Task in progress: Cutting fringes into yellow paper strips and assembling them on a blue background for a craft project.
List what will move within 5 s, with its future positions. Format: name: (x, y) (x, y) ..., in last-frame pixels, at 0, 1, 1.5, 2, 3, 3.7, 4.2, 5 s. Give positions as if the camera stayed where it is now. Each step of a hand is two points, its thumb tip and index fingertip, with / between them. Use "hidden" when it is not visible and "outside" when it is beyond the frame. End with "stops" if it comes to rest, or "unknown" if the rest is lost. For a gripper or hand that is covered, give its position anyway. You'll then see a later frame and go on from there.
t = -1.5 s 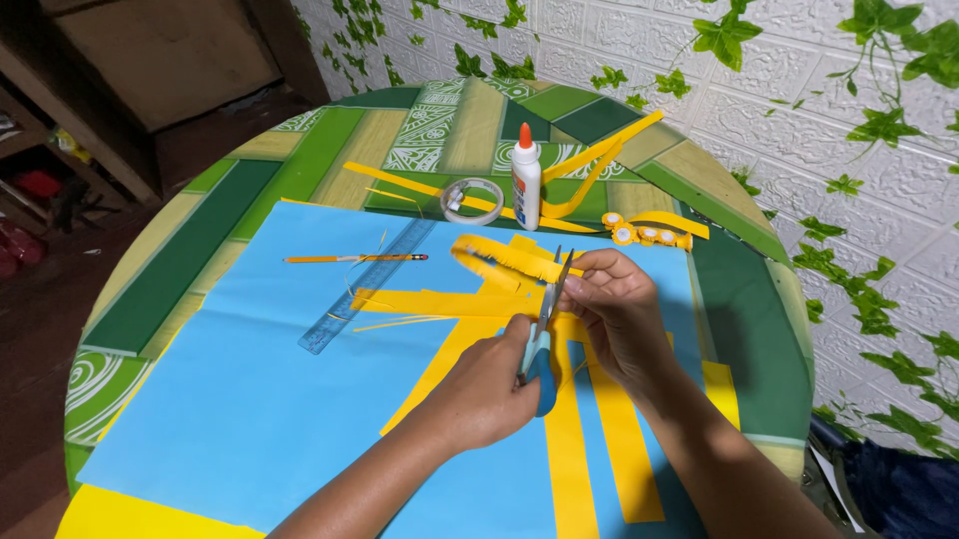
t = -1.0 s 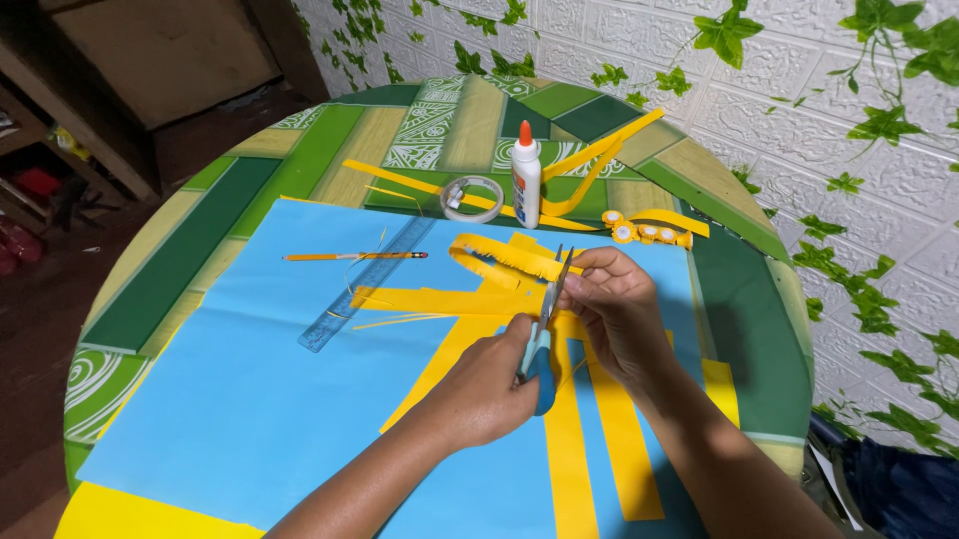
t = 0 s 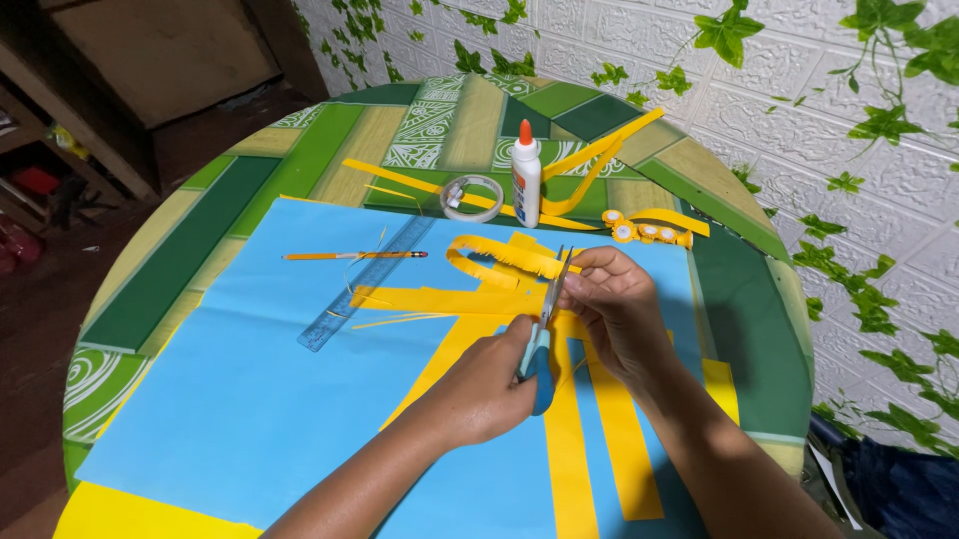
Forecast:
blue-handled scissors: (541, 331) (541, 332) (540, 332) (540, 332) (541, 334) (541, 333) (542, 335) (522, 341)
left hand: (534, 375)/(536, 358) (526, 379)/(532, 361) (531, 377)/(532, 361) (529, 377)/(533, 360) (531, 380)/(531, 362) (529, 379)/(533, 362) (537, 379)/(531, 365) (497, 385)/(507, 362)
right hand: (566, 281)/(575, 266) (567, 280)/(576, 268) (566, 279)/(573, 268) (566, 279)/(573, 268) (568, 279)/(575, 268) (569, 278)/(578, 269) (569, 282)/(587, 272) (563, 304)/(558, 278)

